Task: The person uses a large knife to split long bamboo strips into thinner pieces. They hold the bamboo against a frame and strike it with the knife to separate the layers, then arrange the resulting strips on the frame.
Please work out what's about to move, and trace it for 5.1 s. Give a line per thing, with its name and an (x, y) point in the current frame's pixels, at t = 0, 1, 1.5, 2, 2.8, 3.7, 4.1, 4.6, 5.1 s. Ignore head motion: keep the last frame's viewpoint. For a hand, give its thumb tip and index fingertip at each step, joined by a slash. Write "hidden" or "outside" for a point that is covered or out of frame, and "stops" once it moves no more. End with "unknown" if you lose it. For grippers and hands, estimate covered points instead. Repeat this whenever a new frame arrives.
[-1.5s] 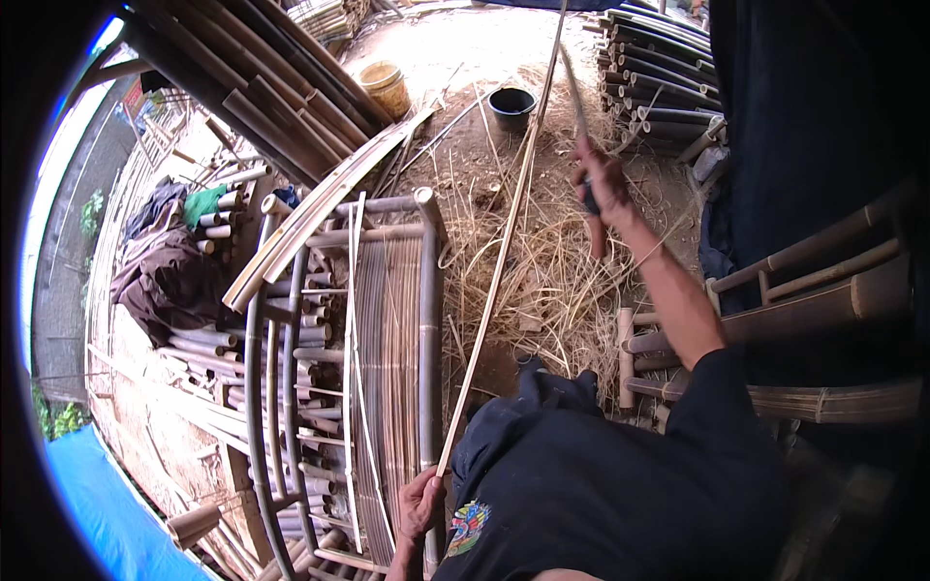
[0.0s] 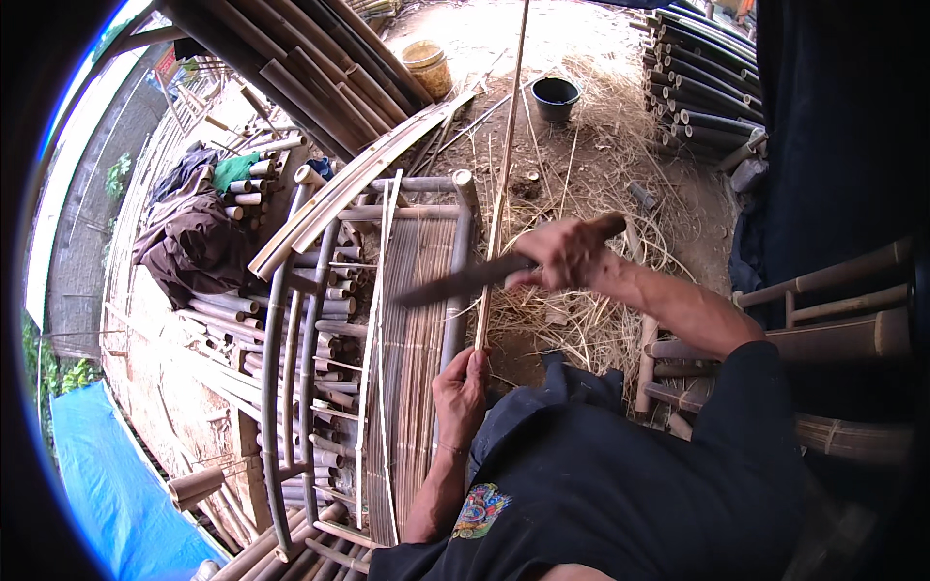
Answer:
large knife with wooden handle: (501, 269) (645, 74) (510, 198) (485, 264) (528, 197) (600, 138) (514, 247) (546, 173) (613, 90)
long bamboo strip with dark skin: (498, 218) (520, 301) (471, 219) (467, 219) (507, 238) (480, 269) (505, 228) (517, 247) (538, 268)
left hand: (481, 352)/(489, 353) (431, 477)/(439, 489) (469, 329)/(473, 319) (464, 328)/(463, 316) (480, 383)/(479, 369) (448, 408)/(452, 396) (482, 346)/(484, 330) (480, 382)/(482, 364) (474, 470)/(480, 457)
right hand: (518, 284)/(529, 253) (654, 94)/(665, 121) (533, 230)/(553, 237) (506, 287)/(536, 280) (551, 223)/(562, 227) (608, 155)/(620, 177) (529, 278)/(548, 269) (560, 201)/(573, 204) (628, 114)/(644, 135)

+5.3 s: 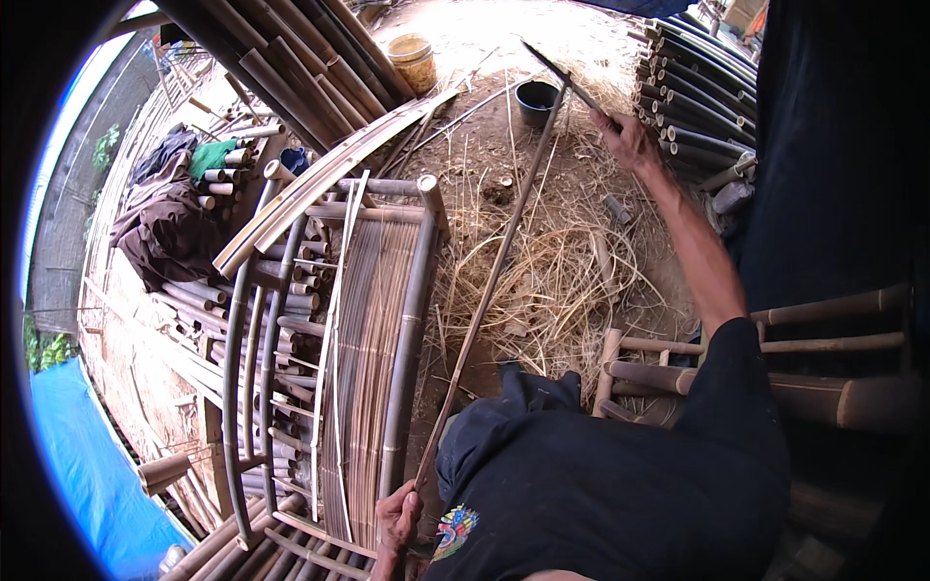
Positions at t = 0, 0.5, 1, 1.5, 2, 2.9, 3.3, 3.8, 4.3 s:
large knife with wooden handle: (581, 93) (522, 190) (491, 211) (565, 205) (505, 152) (489, 182) (524, 144) (521, 180) (551, 145)
long bamboo strip with dark skin: (485, 298) (466, 274) (481, 282) (443, 317) (478, 305) (462, 311) (436, 316) (480, 305) (485, 322)
left hand: (414, 492)/(421, 484) (463, 417)/(449, 394) (474, 403)/(463, 382) (454, 384)/(464, 379) (475, 442)/(487, 439) (465, 423)/(463, 406) (445, 442)/(450, 433) (471, 429)/(470, 417) (465, 450)/(497, 468)
right hand: (593, 117)/(614, 139) (514, 223)/(503, 226) (490, 246)/(505, 260) (544, 243)/(531, 254) (478, 178)/(478, 194) (506, 203)/(522, 211) (537, 157)/(548, 177) (538, 196)/(555, 208) (531, 154)/(521, 168)

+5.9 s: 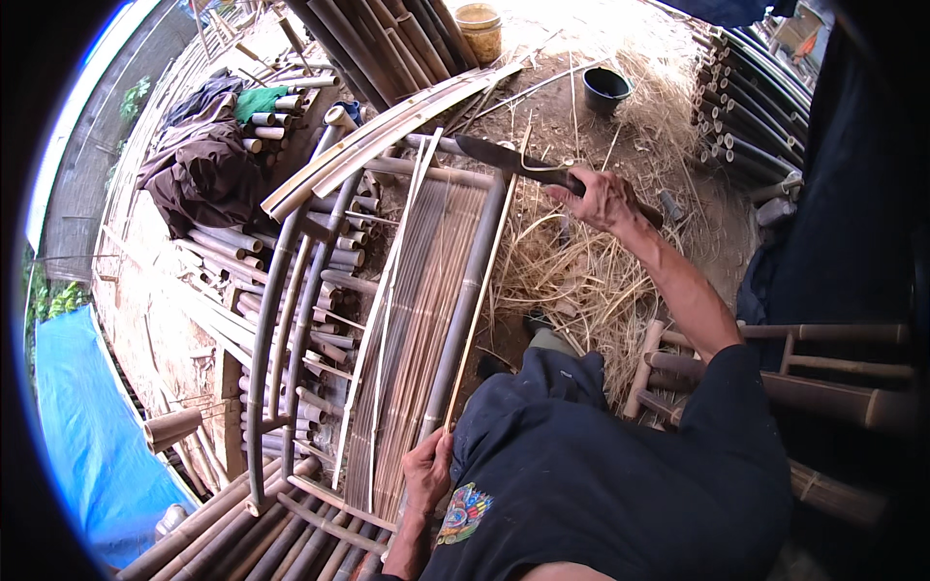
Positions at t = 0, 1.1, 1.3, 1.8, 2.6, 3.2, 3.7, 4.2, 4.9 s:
large knife with wooden handle: (545, 173) (615, 83) (591, 119) (543, 189) (384, 210) (372, 216) (385, 203) (406, 241) (427, 251)
long bamboo strip with dark skin: (471, 334) (561, 215) (497, 267) (333, 401) (318, 401) (315, 401) (323, 379) (359, 320) (386, 260)
left hand: (448, 437)/(448, 430) (518, 370)/(527, 368) (367, 316)/(361, 297) (246, 516)/(239, 500) (347, 435)/(352, 435) (348, 439)/(352, 443) (346, 430)/(355, 426) (402, 365)/(401, 368) (369, 320)/(361, 321)
right hand: (551, 188)/(575, 187) (604, 78)/(603, 96) (634, 166)/(641, 169) (537, 160)/(531, 182) (363, 216)/(383, 222) (351, 220)/(368, 219) (365, 202)/(382, 209) (390, 227)/(401, 234) (414, 256)/(423, 266)

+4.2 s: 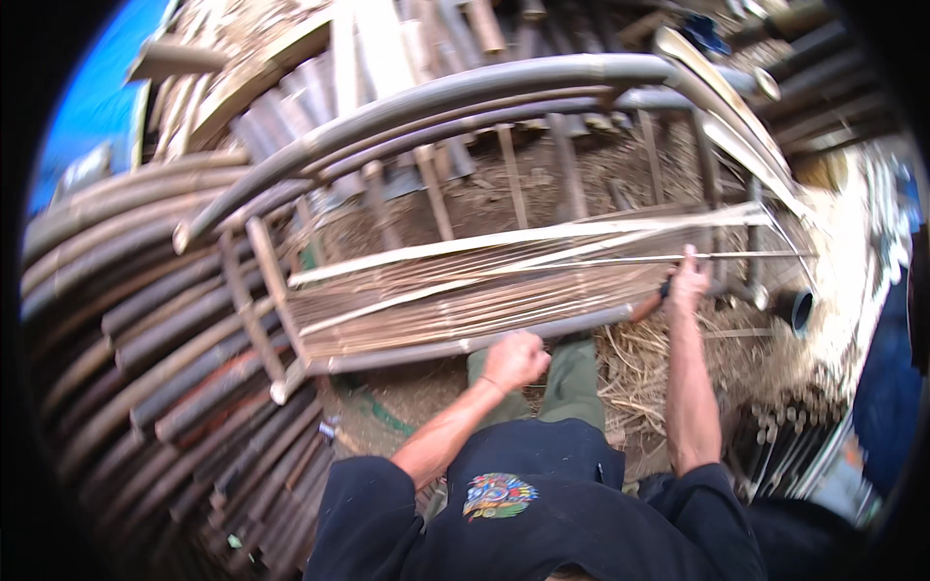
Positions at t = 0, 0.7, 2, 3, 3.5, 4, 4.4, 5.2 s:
large knife with wooden handle: (680, 273) (664, 282) (624, 257) (670, 233) (678, 226) (701, 332) (679, 388) (657, 529)
long bamboo strip with dark skin: (567, 261) (661, 272) (692, 265) (692, 265) (692, 265) (660, 290) (815, 364) (707, 555)
thin pale bamboo slat: (501, 270) (501, 270) (558, 214) (562, 231) (548, 228) (549, 223) hidden hidden
left hand: (540, 344)/(532, 338) (532, 216)/(525, 204) (575, 214)/(554, 222) (572, 229)/(549, 237) (550, 255)/(533, 225) (530, 319)/(518, 303) (646, 339)/(634, 330) unknown
right hand: (691, 246)/(684, 259) (656, 273)/(645, 282) (621, 249)/(611, 251) (664, 251)/(672, 228) (675, 242)/(679, 221) (692, 337)/(707, 329) (680, 392)/(673, 373) (612, 554)/(640, 523)

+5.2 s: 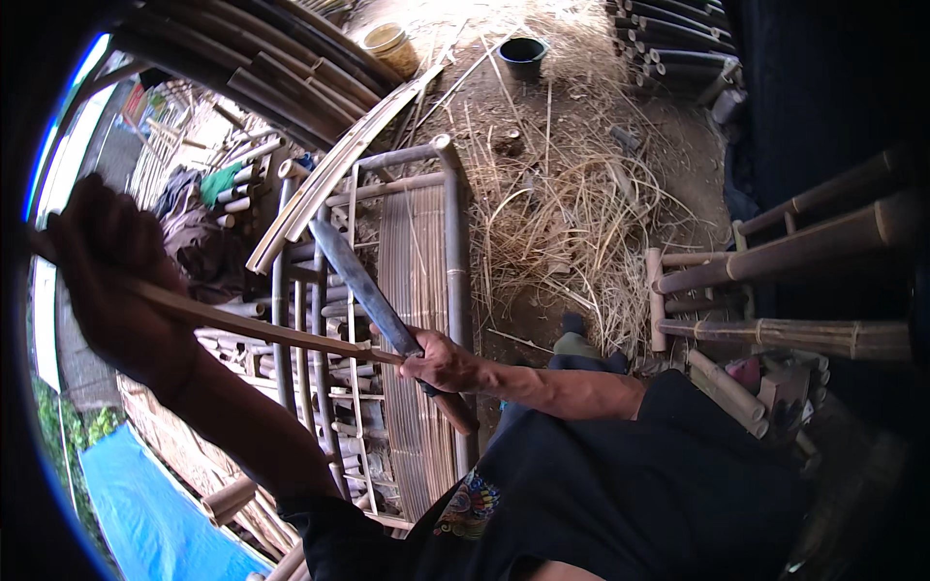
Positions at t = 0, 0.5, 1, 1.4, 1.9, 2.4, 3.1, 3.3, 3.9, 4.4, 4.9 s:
large knife with wooden handle: (387, 320) (687, 277) (669, 279) (626, 251) (633, 245) (598, 226) (595, 274) (594, 250) (631, 279) (581, 252) (590, 253)
long bamboo strip with dark skin: (262, 331) (450, 262) (539, 244) (545, 250) (538, 246) (541, 237) (511, 216) (491, 260) (495, 228) (528, 238) (536, 227)
left hand: (72, 255)/(114, 190) outside/(510, 179) (761, 173)/(706, 185) (767, 176)/(722, 211) (781, 179)/(743, 184) (786, 162)/(736, 184) (597, 9)/(576, 123) unknown
right hand: (407, 365)/(385, 335) (682, 289)/(680, 297) (679, 285)/(677, 292) (654, 278)/(653, 284) (637, 264)/(640, 267) (639, 253)/(638, 248) (595, 273)/(596, 283) (589, 240)/(587, 257) (629, 286)/(631, 289) (585, 258)/(586, 255) (593, 263)/(596, 265)

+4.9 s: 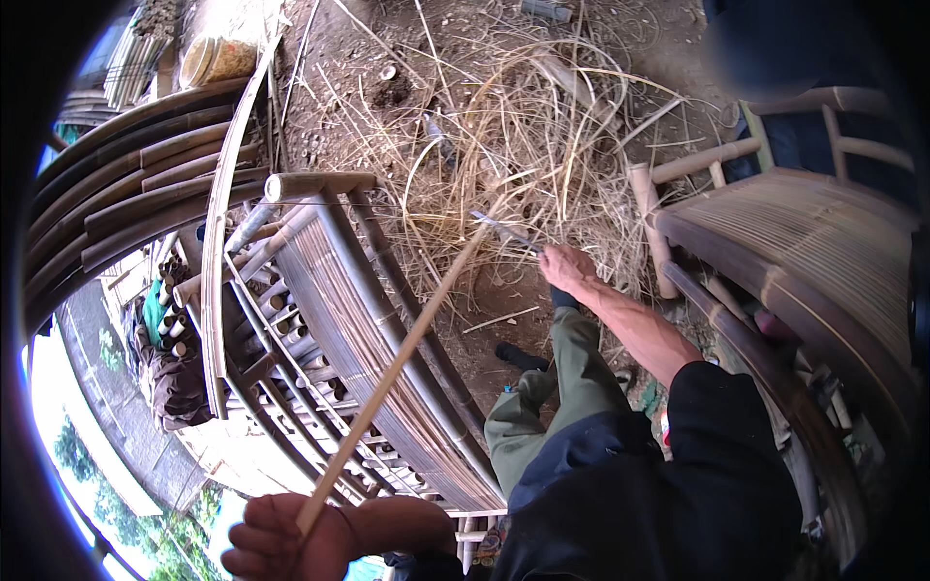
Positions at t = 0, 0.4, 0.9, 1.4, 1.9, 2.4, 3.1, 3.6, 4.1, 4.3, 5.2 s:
large knife with wooden handle: (530, 245) (468, 284) (332, 438) (337, 555) (281, 551) (210, 475) hidden (301, 542) (266, 547) (161, 498) hidden
long bamboo strip with dark skin: (395, 366) (326, 508) (354, 501) (282, 534) (295, 543) (302, 508) (388, 391) (227, 504) (247, 540) (289, 546) (335, 449)
left hand: outside outside (381, 548)/(369, 519) (342, 561)/(345, 540) (363, 576)/(361, 560) (391, 570)/(383, 559) (439, 563)/(445, 558) (300, 553)/(306, 526) outside/(342, 563) outside/(368, 570) outside/(427, 570)
right hand: (538, 261)/(545, 259) (443, 273)/(439, 289) (312, 454)/(340, 436) (351, 568)/(355, 550) (308, 573)/(321, 545) (244, 510)/(261, 469) unknown

